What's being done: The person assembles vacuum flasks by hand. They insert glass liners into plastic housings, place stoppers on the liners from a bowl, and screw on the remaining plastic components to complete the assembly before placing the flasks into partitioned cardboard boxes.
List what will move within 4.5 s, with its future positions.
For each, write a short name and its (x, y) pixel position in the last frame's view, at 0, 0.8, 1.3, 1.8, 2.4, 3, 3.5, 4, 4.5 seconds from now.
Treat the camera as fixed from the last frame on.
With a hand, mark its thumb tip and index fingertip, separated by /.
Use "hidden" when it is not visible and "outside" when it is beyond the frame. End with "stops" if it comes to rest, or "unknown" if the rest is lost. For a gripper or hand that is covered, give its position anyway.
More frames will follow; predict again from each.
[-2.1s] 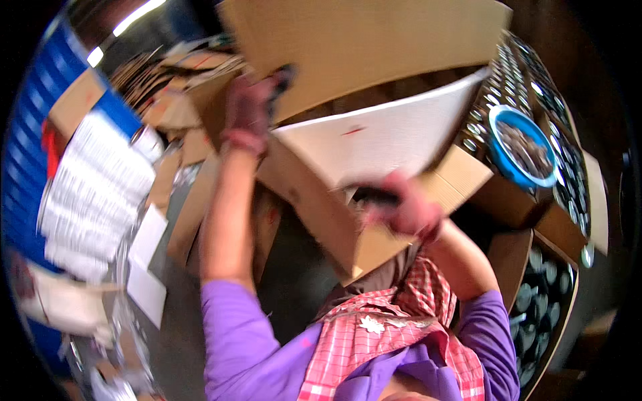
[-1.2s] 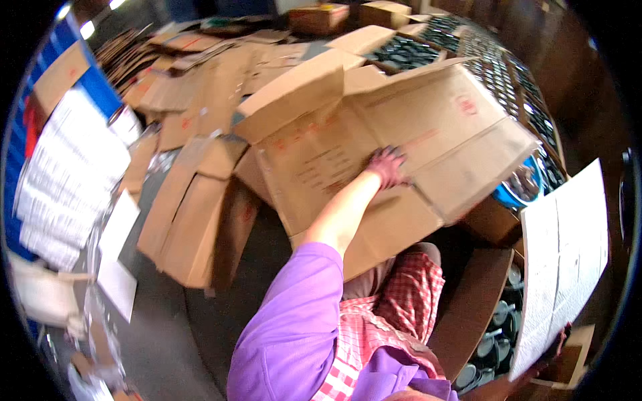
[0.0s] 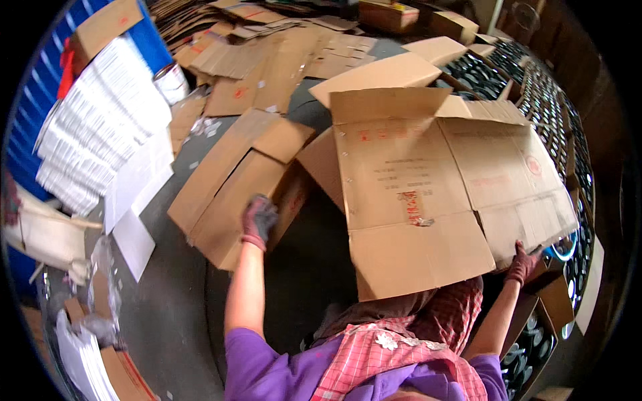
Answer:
flattened brown cardboard box: (446, 185) (398, 158) (257, 218) (397, 122) stops
blue bowl of stoppers: (564, 246) (564, 246) (564, 246) (564, 246) (564, 246) (564, 246) (563, 205) (559, 193) (559, 180)
grey-blue plastic flask housing: hidden hidden hidden hidden hidden hidden (396, 186) (404, 194) (424, 171)
left hand: (257, 199)/(263, 197) (242, 187)/(250, 176) (179, 290)/(163, 293) (374, 218)/(379, 196) (401, 219)/(408, 186) (388, 235)/(396, 204) (407, 215)/(410, 189) (402, 194)/(401, 157) (420, 162)/(414, 145)
right hand: (520, 242)/(541, 244) (541, 198)/(533, 185) (310, 255)/(316, 250) (461, 305)/(458, 308) (404, 356)/(404, 358) (454, 349)/(454, 351) (512, 279)/(514, 277) (532, 232)/(533, 225) (522, 174)/(515, 171)

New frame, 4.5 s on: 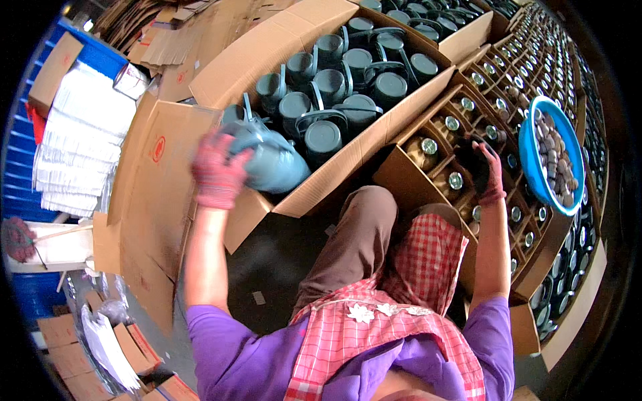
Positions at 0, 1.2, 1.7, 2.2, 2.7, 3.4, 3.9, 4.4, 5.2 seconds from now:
grey-blue plastic flask housing: (266, 160) (412, 237) (455, 199) (458, 183) (476, 187) (469, 177) (463, 181) (458, 184) (437, 190)
round grey-blue screw base cap: hidden (418, 149) (465, 125) (457, 125) (492, 128) (479, 118) (473, 118) (468, 119) (442, 106)
small pinkish stopper: hidden hidden hidden hidden hidden (497, 178) (490, 166) stops
left hand: (247, 155)/(233, 139) (339, 89)/(385, 77) (463, 171)/(457, 123) (433, 103)/(437, 100) (487, 121)/(481, 105) (481, 128)/(465, 101) (471, 130)/(455, 94) (456, 139)/(460, 95) (438, 109)/(427, 74)
right hand: (479, 142)/(469, 137) (433, 181)/(423, 132) (555, 161)/(557, 172) (552, 164)/(544, 164) (554, 159)/(540, 159) (555, 151)/(542, 143) (525, 150)/(524, 148) (517, 156)/(524, 141) (516, 174)/(521, 167)

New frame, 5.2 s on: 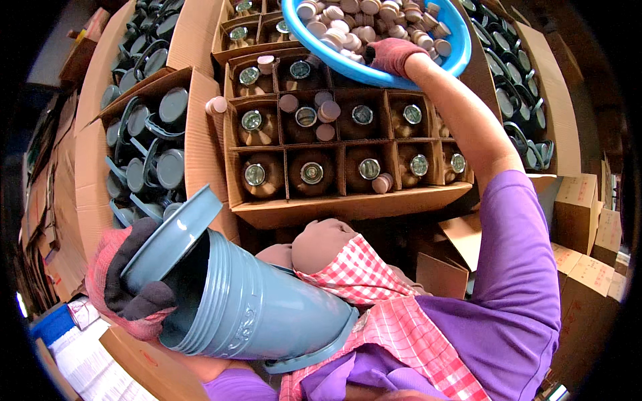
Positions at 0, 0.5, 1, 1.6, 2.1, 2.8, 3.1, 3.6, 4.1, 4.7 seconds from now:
blue bowl of stoppers: (376, 28) (382, 26) (394, 20) stops
grey-blue plastic flask housing: (266, 311) (252, 315) (262, 313) (279, 304) (246, 320) (242, 322) (246, 319) (250, 315) (247, 310) (247, 304)
round grey-blue screw base cap: (173, 239) (166, 241) (174, 231) (179, 221) (126, 230) (129, 227) (127, 221) (132, 218) (137, 210) (139, 204)
small pinkish stopper: hidden hidden hidden (410, 87) (439, 123) (467, 170) (465, 168) (461, 165) stops
left hand: (163, 297)/(131, 228) (157, 297)/(132, 230) (166, 290)/(136, 220) (158, 275)/(137, 211) (109, 270)/(83, 237) (103, 259)/(80, 231) (107, 258)/(85, 230) (100, 253)/(79, 226) (105, 247)/(85, 220) (108, 249)/(90, 222)
right hand: (372, 67)/(371, 52) (389, 64)/(388, 57) (363, 123)/(361, 101) (411, 76)/(410, 67) (450, 164)/(460, 147) (457, 163)/(458, 146) (448, 161)/(444, 146) (446, 143)/(442, 142) (454, 142)/(455, 136) (449, 127)/(457, 110)

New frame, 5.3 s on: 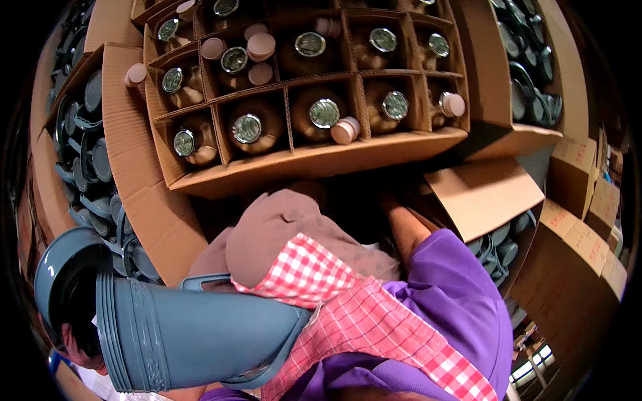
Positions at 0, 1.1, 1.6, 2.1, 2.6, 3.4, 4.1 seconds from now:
grey-blue plastic flask housing: (196, 336) (214, 303) (198, 320) (257, 226) (236, 256) (253, 233) (230, 364)
round grey-blue screw base cap: (70, 276) (80, 233) (63, 225) (103, 141) (43, 244) (84, 263) (48, 319)
silver glass flask liner: (391, 107) (391, 100) (398, 93) (454, 109) (44, 144) (31, 188) (142, 342)
left hand: (81, 325)/(61, 315) (73, 273)/(49, 257) (66, 233)/(48, 225) (94, 155)/(114, 110) (59, 206)/(61, 159) (70, 206)/(73, 164) (92, 366)/(68, 343)
right hand: (369, 194)/(372, 188) (381, 108)/(390, 84) (396, 102)/(395, 61) unknown

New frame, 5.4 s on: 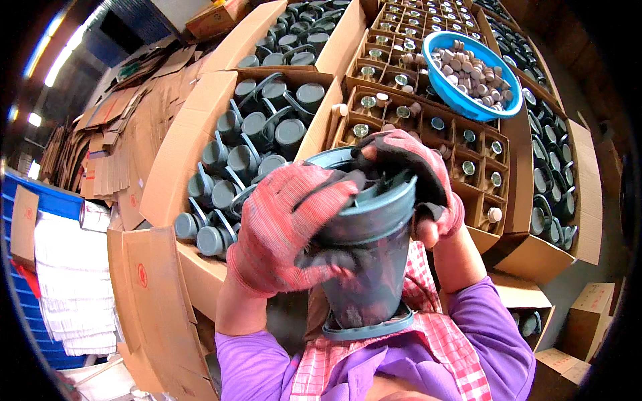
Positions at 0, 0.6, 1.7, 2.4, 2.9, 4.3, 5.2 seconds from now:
grey-blue plastic flask housing: (363, 266) (359, 255) (362, 255) (377, 295) (421, 257) (375, 230) (246, 191)
round grey-blue screw base cap: (361, 190) (361, 165) (366, 176) (377, 243) (463, 189) (353, 148) hidden
left hand: (360, 272)/(352, 188) (363, 203)/(356, 162) (365, 202)/(357, 163) (338, 184)/(370, 184) (373, 230)/(380, 231) (331, 208)/(336, 202) (210, 231)/(207, 229)
right hand: (424, 260)/(377, 148) (421, 138)/(357, 117) (457, 148)/(383, 122) (462, 274)/(403, 235) (446, 190)/(446, 167) (388, 326)/(361, 323) (259, 123)/(256, 136)

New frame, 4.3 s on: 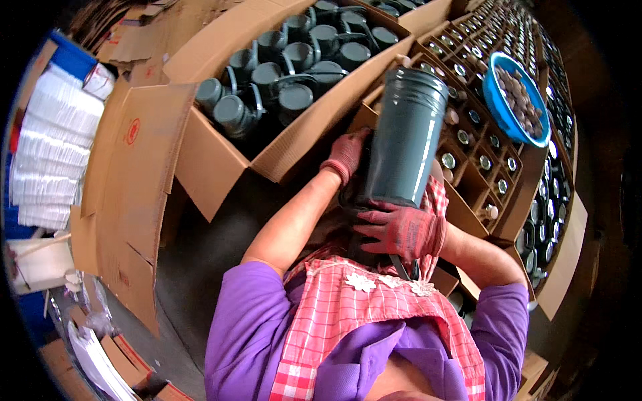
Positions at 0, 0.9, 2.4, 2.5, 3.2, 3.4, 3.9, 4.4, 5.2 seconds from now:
grey-blue plastic flask housing: (401, 160) (290, 80) hidden hidden hidden hidden hidden hidden hidden
grey-blue plastic flask housing: (234, 113) (232, 113) (428, 151) (434, 148) (426, 120) (451, 107) (441, 112) (398, 129) (402, 132)
round grey-blue screw base cap: hidden hidden (394, 83) (393, 80) (405, 73) (419, 75) (414, 57) (384, 50) outside
silver glass flask liner: hidden hidden hidden hidden (435, 170) (435, 170) (432, 172) (434, 171) (401, 8)
left hand: (364, 129)/(366, 129) (225, 111)/(222, 109) (323, 74)/(338, 67) (306, 52)/(326, 48) (394, 69)/(391, 57) (417, 67)/(422, 48) (413, 45)/(399, 42) (385, 59)/(378, 42) outside
right hand: (383, 257)/(360, 242) (339, 29)/(326, 40) (397, 79)/(393, 72) (403, 80)/(395, 73) (435, 184)/(448, 184) (429, 189)/(442, 192) (427, 176)/(435, 161) (429, 180)/(443, 154) (493, 13)/outside

